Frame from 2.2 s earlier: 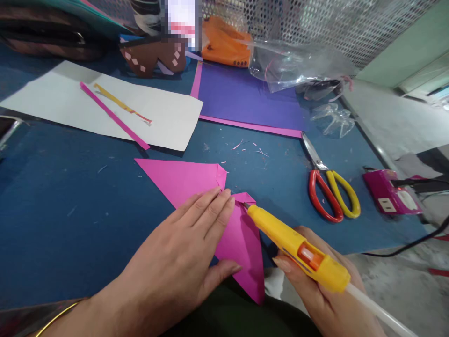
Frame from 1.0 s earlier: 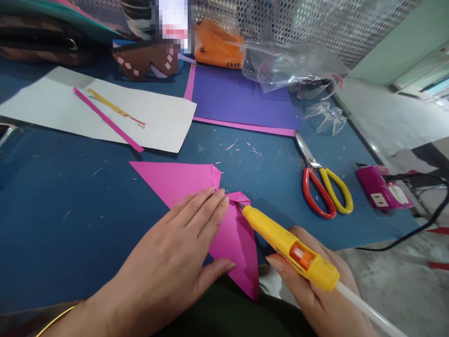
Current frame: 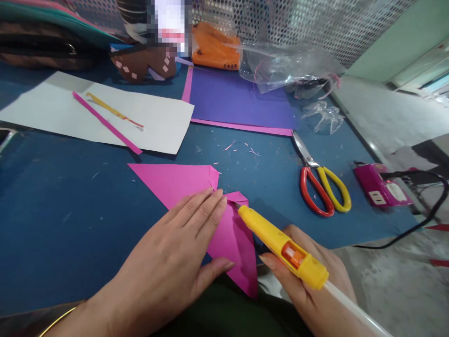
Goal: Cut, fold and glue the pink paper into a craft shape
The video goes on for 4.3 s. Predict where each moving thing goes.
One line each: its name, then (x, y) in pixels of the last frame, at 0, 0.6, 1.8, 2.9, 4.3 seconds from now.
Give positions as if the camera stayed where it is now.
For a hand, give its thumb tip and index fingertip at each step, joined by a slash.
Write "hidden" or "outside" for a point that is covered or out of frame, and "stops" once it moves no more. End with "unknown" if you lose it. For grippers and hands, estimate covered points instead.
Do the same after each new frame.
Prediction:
yellow hot glue gun: (285, 249) (286, 247) (291, 248) (400, 150) (342, 111)
left hand: (231, 257)/(230, 202) (232, 258)/(229, 202) (230, 249)/(234, 204) (226, 246)/(234, 205) (229, 251)/(232, 205)
right hand: (265, 252)/(282, 261) (264, 252)/(283, 264) (268, 250)/(286, 262) (354, 167)/(343, 169) (253, 225)/(231, 200)

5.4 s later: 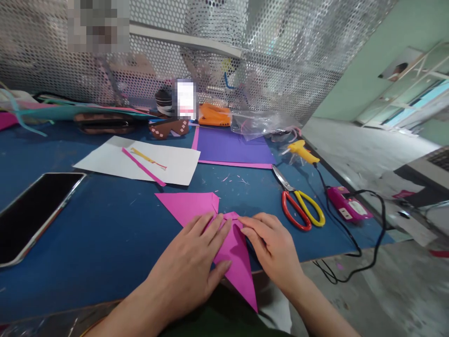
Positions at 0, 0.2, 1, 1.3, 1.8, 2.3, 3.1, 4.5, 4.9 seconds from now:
right hand: (246, 227)/(237, 220) (252, 229)/(237, 215) (244, 227)/(231, 212) (246, 227)/(231, 212) (255, 219)/(248, 202) (256, 215)/(248, 208) (226, 191)/(221, 189) (246, 225)/(239, 201) (229, 252)/(222, 210)

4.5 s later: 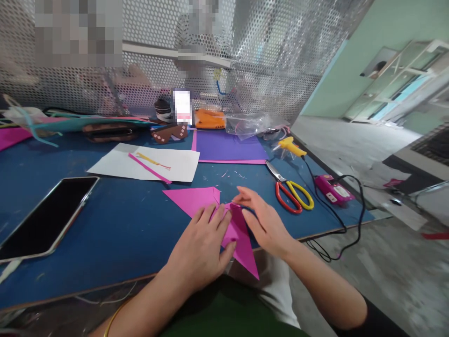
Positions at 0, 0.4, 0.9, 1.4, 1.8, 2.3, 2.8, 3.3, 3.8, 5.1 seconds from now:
right hand: (244, 208)/(237, 189) (231, 233)/(222, 196) (236, 231)/(231, 194) (255, 215)/(260, 182) (236, 232)/(231, 195) (238, 224)/(237, 189) (249, 219)/(248, 186) (237, 229)/(230, 193) (243, 223)/(240, 189) (245, 225)/(238, 189)

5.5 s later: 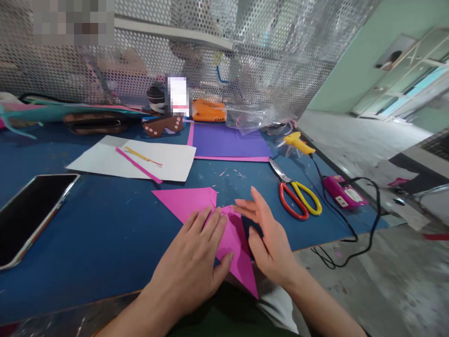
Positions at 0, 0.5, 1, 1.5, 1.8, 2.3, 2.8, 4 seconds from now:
left hand: (228, 250)/(228, 216) (231, 248)/(232, 217) (231, 247)/(231, 217) (231, 250)/(227, 216) (227, 249)/(228, 215) (227, 251)/(227, 218) (233, 256)/(221, 224) (233, 256)/(219, 222)
right hand: (250, 229)/(250, 189) (240, 234)/(236, 190) (241, 233)/(237, 190) (246, 232)/(233, 203) (234, 239)/(226, 214) (233, 235)/(224, 211) (241, 213)/(224, 196) (216, 212)/(205, 204)

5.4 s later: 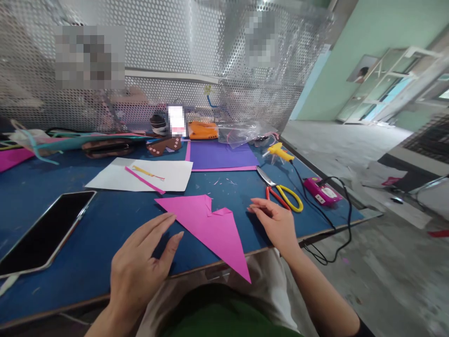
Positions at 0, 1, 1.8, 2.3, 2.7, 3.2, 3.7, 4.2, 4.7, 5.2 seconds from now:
left hand: (177, 234)/(177, 218) (177, 235)/(180, 224) (181, 238)/(180, 226) (182, 237)/(181, 225) (182, 238)/(181, 226) (178, 234)/(178, 228) (165, 225)/(166, 210) (173, 217)/(172, 199) (186, 225)/(173, 201) (168, 243)/(160, 222)

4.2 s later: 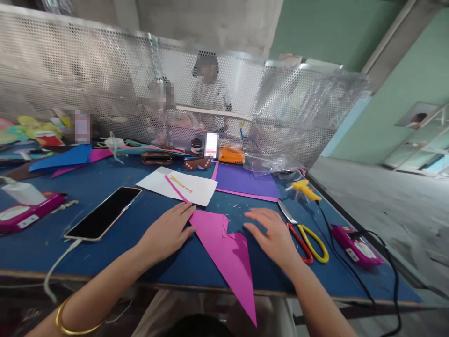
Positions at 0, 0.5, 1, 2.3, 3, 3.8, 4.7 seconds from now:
folded pink paper triangle: (227, 250) (223, 248) (222, 245) (224, 238) (226, 238) (217, 237) (217, 237)
left hand: (195, 226)/(197, 210) (204, 238)/(196, 212) (187, 249)/(183, 228) (202, 263)/(215, 252) (199, 255)/(218, 247) (216, 197)/(219, 199) (216, 196)/(215, 199)
right hand: (247, 223)/(243, 218) (233, 306)/(237, 265) (266, 268)/(258, 256) (215, 299)/(219, 253) (266, 254)/(265, 243) (244, 182)/(241, 181) (242, 186)/(219, 195)

